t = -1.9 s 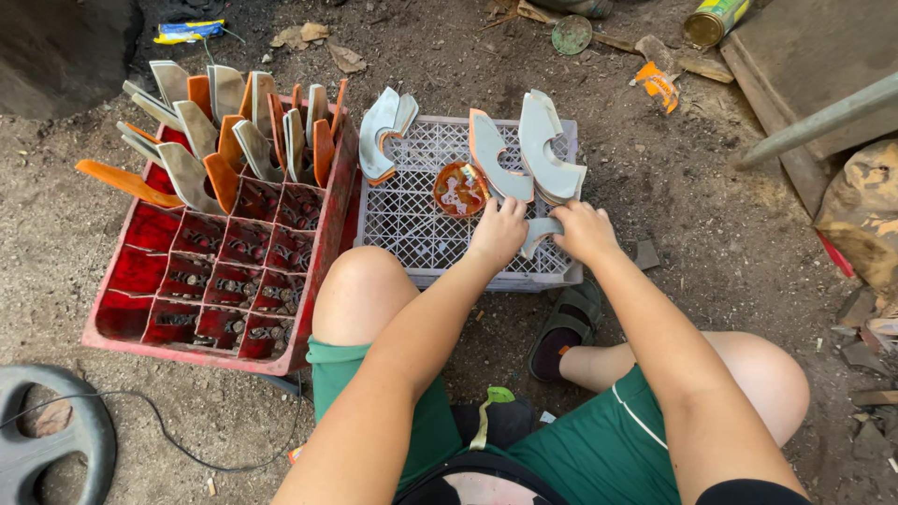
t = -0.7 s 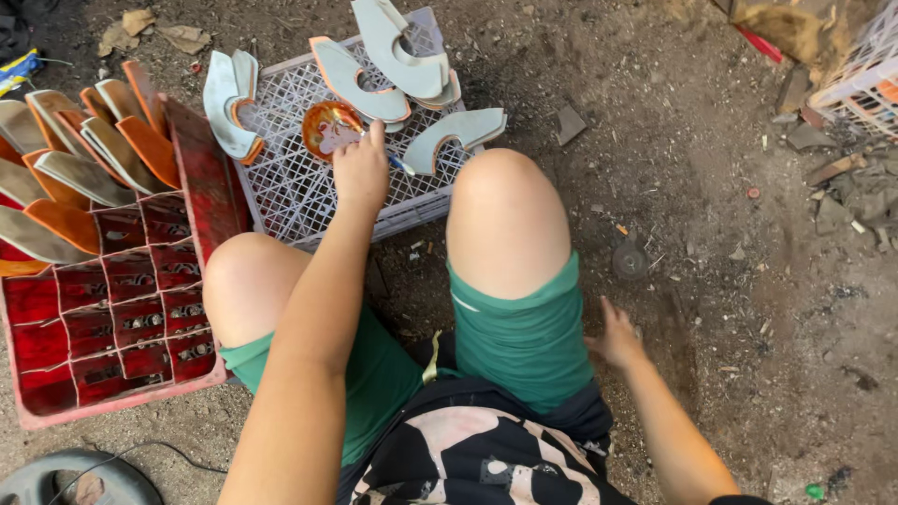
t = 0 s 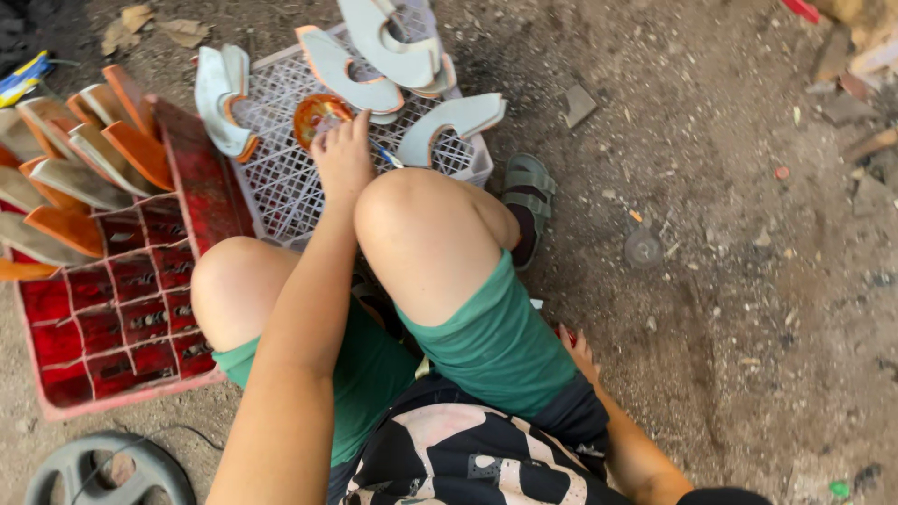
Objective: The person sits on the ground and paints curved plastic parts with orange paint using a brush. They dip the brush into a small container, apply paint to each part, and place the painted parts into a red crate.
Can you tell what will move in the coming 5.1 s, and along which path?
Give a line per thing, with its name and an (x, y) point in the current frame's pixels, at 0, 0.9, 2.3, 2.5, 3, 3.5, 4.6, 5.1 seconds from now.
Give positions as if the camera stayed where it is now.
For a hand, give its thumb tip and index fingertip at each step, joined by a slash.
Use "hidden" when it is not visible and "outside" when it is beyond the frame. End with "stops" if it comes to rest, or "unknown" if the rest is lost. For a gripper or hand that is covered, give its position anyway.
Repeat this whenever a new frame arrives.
small red cup: (565, 337) (554, 151) (110, 98) (102, 104) (103, 115) (93, 121) (120, 102) (117, 79)
left hand: (362, 143)/(363, 109) (265, 118)/(233, 65) (189, 131)/(154, 102) (191, 131)/(159, 104) (191, 131)/(160, 104) (189, 132)/(161, 104) (224, 116)/(203, 79) (234, 90)/(239, 82)
right hand: (545, 335)/(565, 289) (586, 171)/(626, 81) (262, 130)/(227, 37) (256, 132)/(205, 30) (255, 140)/(212, 40) (248, 144)/(207, 43) (236, 71)/(211, 3) (263, 41)/outside

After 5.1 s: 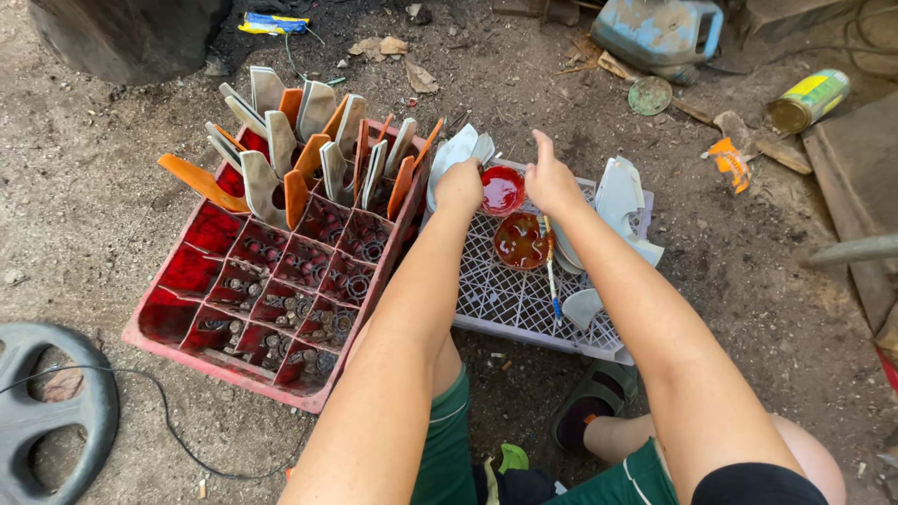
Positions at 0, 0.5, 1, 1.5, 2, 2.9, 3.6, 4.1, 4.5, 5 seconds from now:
left hand: (474, 177)/(477, 171) (469, 187)/(467, 182) (470, 190)/(463, 179) (452, 199)/(453, 198) (460, 205)/(460, 200) (458, 204)/(458, 195) (460, 207)/(462, 201) stops
right hand: (531, 166)/(543, 129) (542, 162)/(561, 128) (538, 165)/(538, 149) (546, 161)/(543, 149) (541, 175)/(525, 162) (531, 168)/(532, 129) (528, 161)/(504, 124) (529, 164)/(526, 106) (543, 168)/(522, 133) (572, 172)/(550, 139)

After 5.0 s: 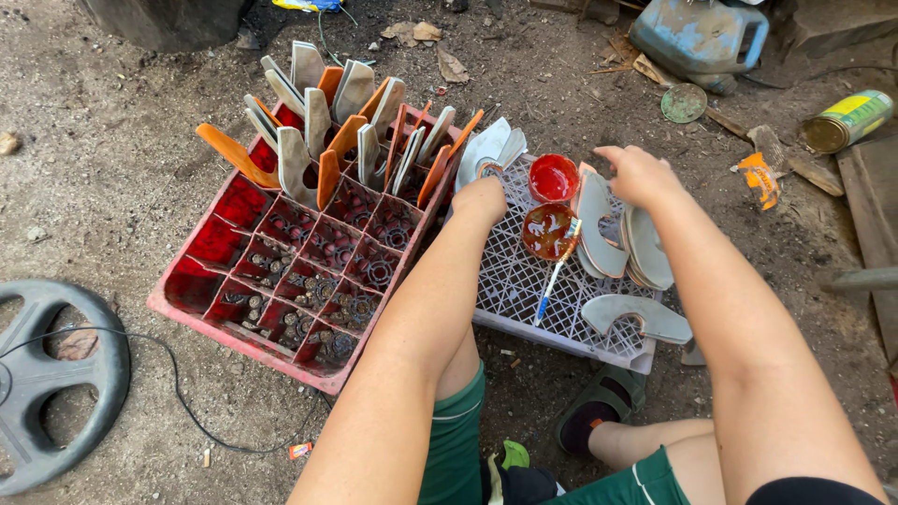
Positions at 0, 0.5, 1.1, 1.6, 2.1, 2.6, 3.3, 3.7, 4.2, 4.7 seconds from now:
blue and white toothbrush: (557, 269) (563, 322) (616, 363) (611, 395) stops
gray curved plastic part: (631, 309) (626, 332) (655, 397) (648, 403) (640, 406) (639, 427) (594, 416) (517, 365) (527, 350) (494, 330)
orange curved plastic part: hidden hidden hidden hidden hidden hidden (590, 342) (564, 321) (536, 299) (534, 311)
left hand: (491, 205)/(495, 201) (574, 256)/(583, 229) (572, 332)/(570, 302) (574, 368)/(560, 342) (561, 373)/(556, 351) (575, 377)/(582, 360) (554, 460)/(538, 389) (529, 283)/(505, 221) (530, 247)/(492, 217) (488, 241)/(480, 209)
right hand: (610, 181)/(590, 145) (631, 313)/(622, 294) (640, 343)/(625, 317) (636, 351)/(612, 328) (635, 349)/(614, 335) (606, 405)/(590, 390) (562, 361)/(546, 354) (491, 349)/(488, 349) (541, 322)/(501, 330) (535, 302)/(510, 314)

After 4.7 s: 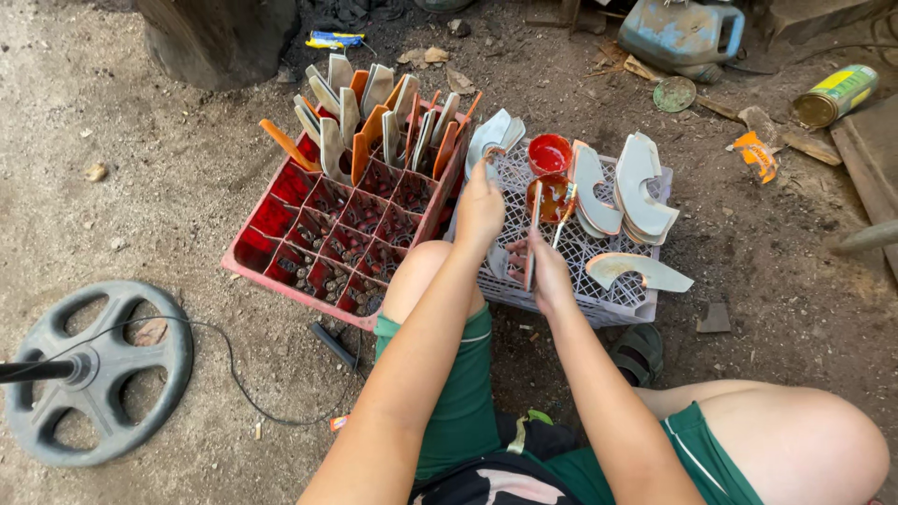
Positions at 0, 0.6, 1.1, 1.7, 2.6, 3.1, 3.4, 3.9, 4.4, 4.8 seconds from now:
gray curved plastic part: (495, 224) (494, 219) (524, 213) (524, 200) (538, 193) (552, 190) (551, 192) (615, 165) (590, 185) (607, 215)
orange curved plastic part: (533, 236) (521, 251) (512, 263) stops
left hand: (492, 181)/(484, 159) (469, 172)/(461, 148) (506, 166)/(502, 151) (511, 169)/(504, 156) (518, 160)/(533, 145) (554, 186)/(549, 150) (558, 186)/(543, 149) (576, 223)/(561, 165) (573, 241)/(564, 207) (560, 265)/(566, 204)
right hand: (533, 228)/(514, 243) (493, 251)/(511, 241) (547, 281)/(560, 207) (536, 259)/(545, 217) (550, 250)/(553, 220) (542, 244)/(549, 227) (546, 248)/(547, 231) (596, 196)/(583, 185) (604, 184)/(576, 192) (673, 154)/(632, 173)

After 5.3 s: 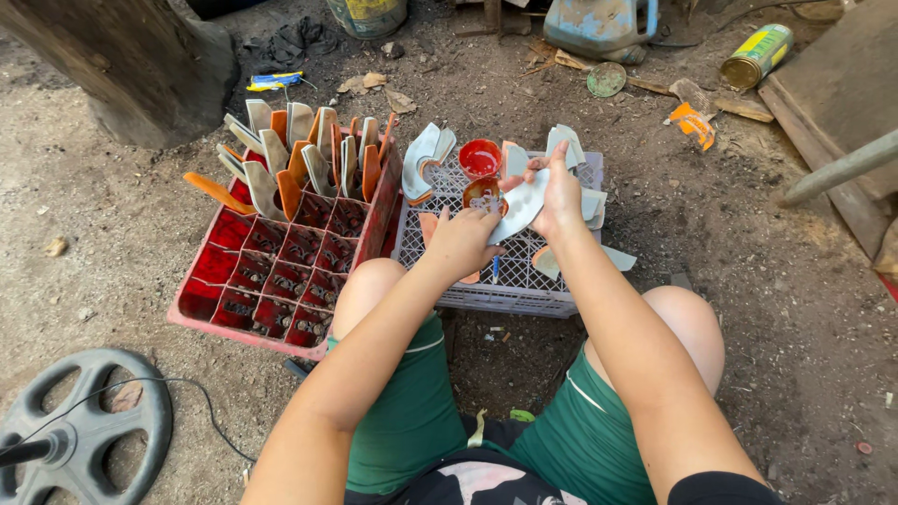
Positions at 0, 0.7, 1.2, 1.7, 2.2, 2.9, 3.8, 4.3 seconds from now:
blue and white toothbrush: (495, 261) (492, 214) (494, 210) (495, 222) (500, 212) (519, 196) (500, 207) (497, 204)
gray curved plastic part: (522, 205) (467, 168) (474, 171) (473, 175) (476, 178) (467, 179) (483, 183) (486, 196)
left hand: (499, 255)/(498, 219) (470, 216)/(456, 189) (475, 221)/(461, 199) (474, 223)/(461, 202) (471, 225)/(460, 206) (449, 221)/(449, 211) (458, 226)/(464, 201) (459, 224)/(465, 209)
right hand: (568, 139)/(532, 163) (481, 224)/(492, 219) (496, 223)/(508, 214) (498, 235)/(500, 220) (524, 231)/(522, 209) (543, 213)/(549, 198) (527, 220)/(526, 209) (526, 213)/(524, 203)

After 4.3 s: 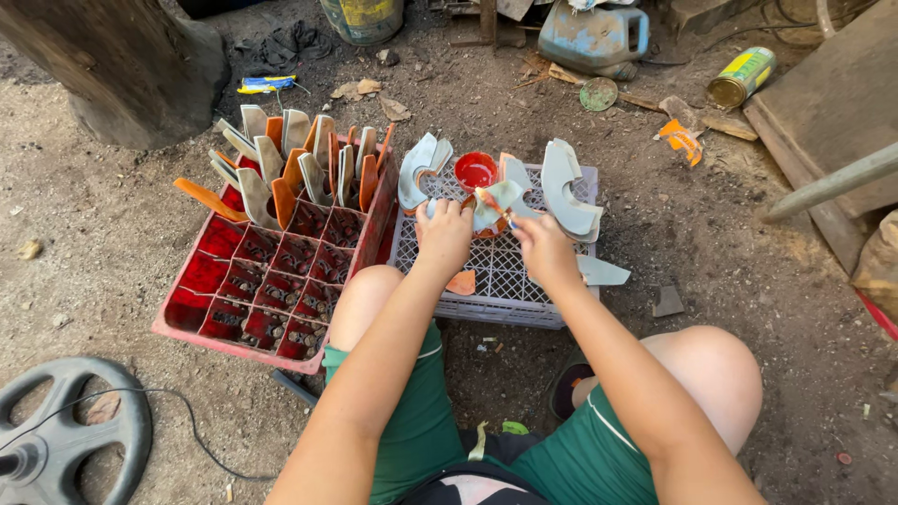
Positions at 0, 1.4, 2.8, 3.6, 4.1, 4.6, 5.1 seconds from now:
blue and white toothbrush: (505, 215) (524, 197) (521, 222) (509, 219) (525, 186) (534, 190) (533, 183)
gray curved plastic part: (488, 205) (482, 187) (475, 177) (458, 185) (446, 174) (477, 180) (491, 191)
left hand: (460, 232)/(467, 217) (461, 226)/(460, 198) (474, 208)/(462, 198) (426, 179)/(460, 191) (417, 178)/(453, 186) (446, 182)/(484, 195) (455, 186)/(495, 202)
right hand: (529, 223)/(526, 212) (529, 220)/(528, 209) (525, 217)/(516, 221) (524, 226)/(522, 224) (538, 204)/(531, 195) (538, 199)/(533, 186) (536, 195)/(531, 180)

